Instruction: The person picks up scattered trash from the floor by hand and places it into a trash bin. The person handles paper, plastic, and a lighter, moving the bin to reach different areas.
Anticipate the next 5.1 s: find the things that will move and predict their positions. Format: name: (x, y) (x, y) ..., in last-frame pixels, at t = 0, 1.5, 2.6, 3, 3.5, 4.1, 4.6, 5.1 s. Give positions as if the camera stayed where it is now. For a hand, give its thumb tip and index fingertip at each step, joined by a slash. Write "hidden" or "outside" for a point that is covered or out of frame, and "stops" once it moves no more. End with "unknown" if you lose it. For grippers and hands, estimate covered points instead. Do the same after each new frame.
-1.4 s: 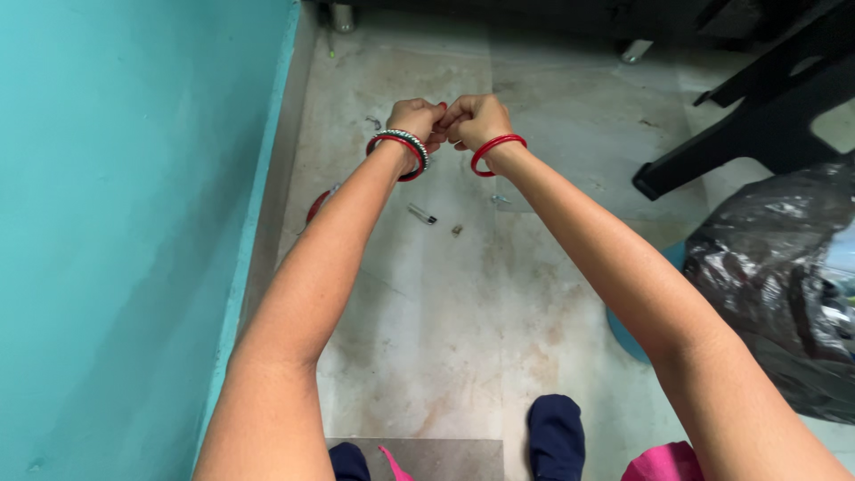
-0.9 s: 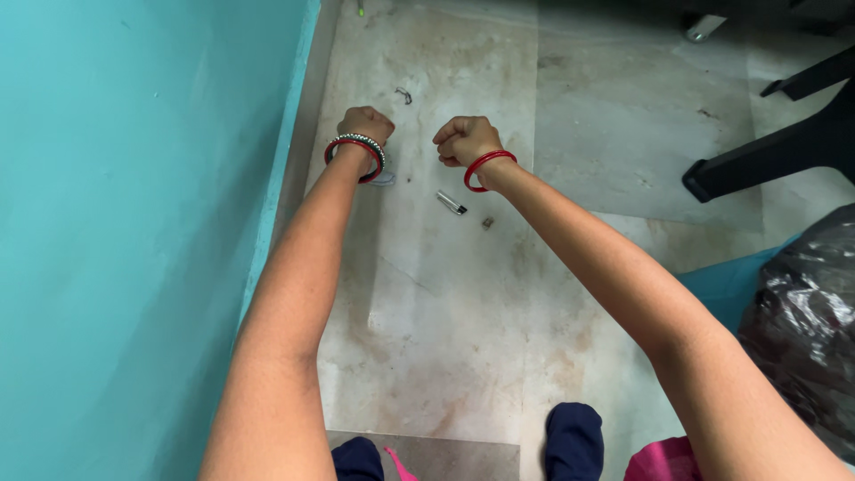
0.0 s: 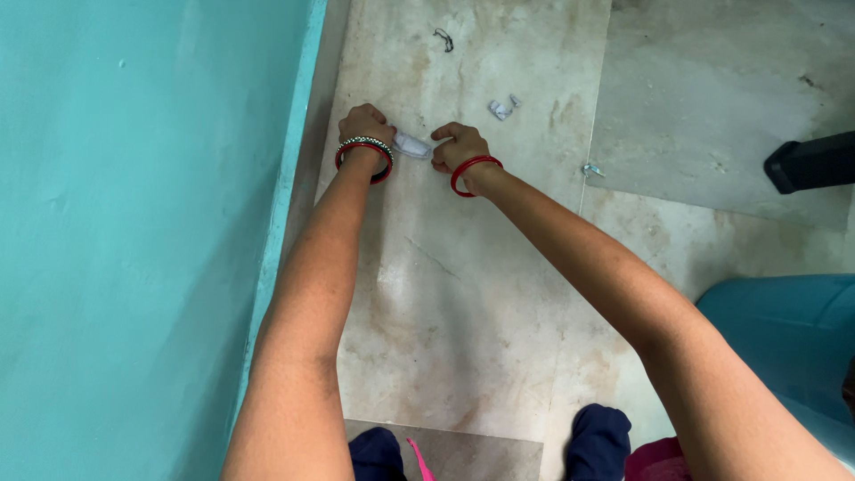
crumpled white paper: (412, 146) (445, 114) (504, 87) (561, 71) (689, 54) outside outside outside
left hand: (392, 131)/(382, 122) (427, 106)/(421, 95) (475, 70)/(475, 57) (519, 49)/(518, 37) (638, 27)/(635, 12) outside outside outside
right hand: (438, 159)/(433, 138) (460, 117)/(459, 103) (521, 89)/(517, 70) (553, 77)/(562, 41) (669, 53)/(679, 20) outside outside outside

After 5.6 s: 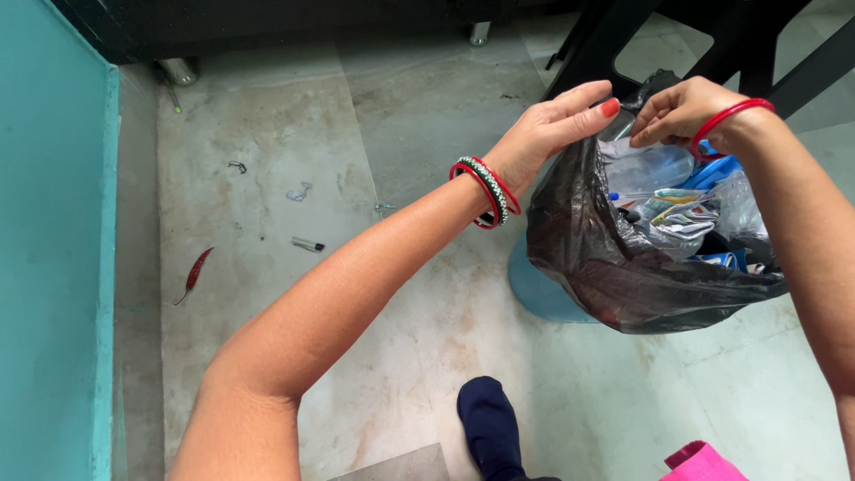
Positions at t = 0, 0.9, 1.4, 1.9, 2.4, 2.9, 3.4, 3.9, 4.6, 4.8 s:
small silver lighter with black tip: (307, 244) (307, 244) (307, 244) (307, 244) (307, 244) (309, 246) (309, 246) (305, 228) (293, 200) (292, 189)
left hand: (599, 113)/(605, 85) (437, 53)/(440, 70) (312, 119)/(313, 118) (280, 213)/(285, 202) (295, 235)/(305, 224) (298, 239)/(305, 229) (301, 240)/(311, 230) (304, 233)/(307, 224) (293, 203)/(301, 198) (298, 191)/(300, 190)
right hand: (637, 146)/(638, 137) (499, 69)/(501, 68) (346, 163)/(344, 162) (335, 220)/(333, 222) (341, 247)/(338, 243) (332, 259)/(339, 247) (338, 258)/(340, 250) (331, 231)/(330, 224) (320, 195)/(324, 189) (317, 179)/(327, 187)

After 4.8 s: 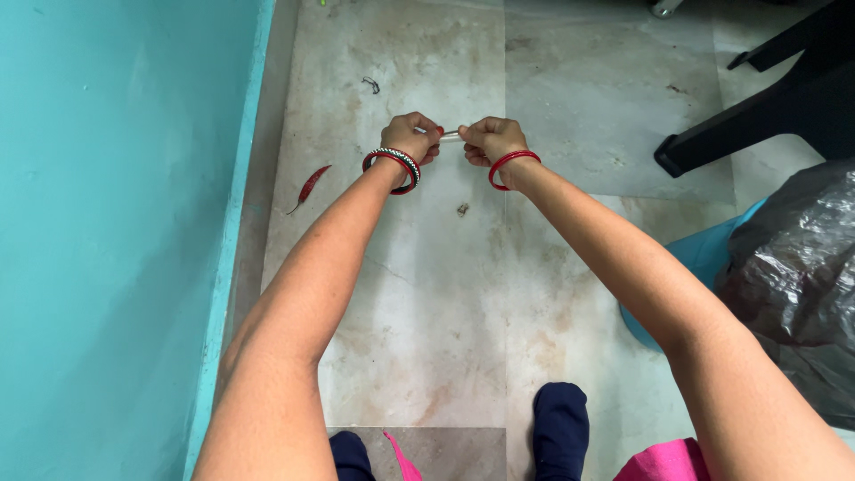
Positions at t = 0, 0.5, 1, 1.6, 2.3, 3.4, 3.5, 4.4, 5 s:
small silver lighter with black tip: (450, 135) (474, 127) (516, 98) (624, 95) outside hidden hidden hidden hidden
left hand: (438, 134)/(438, 133) (455, 129)/(455, 122) (491, 92)/(490, 89) (585, 74)/(588, 64) (798, 119)/(796, 101) outside outside (568, 12)/(566, 11) (434, 107)/(437, 99)
right hand: (461, 127)/(467, 138) (485, 112)/(486, 122) (521, 83)/(519, 82) (602, 92)/(601, 89) (853, 111)/(844, 100) outside outside (613, 61)/(610, 52) (462, 105)/(456, 104)

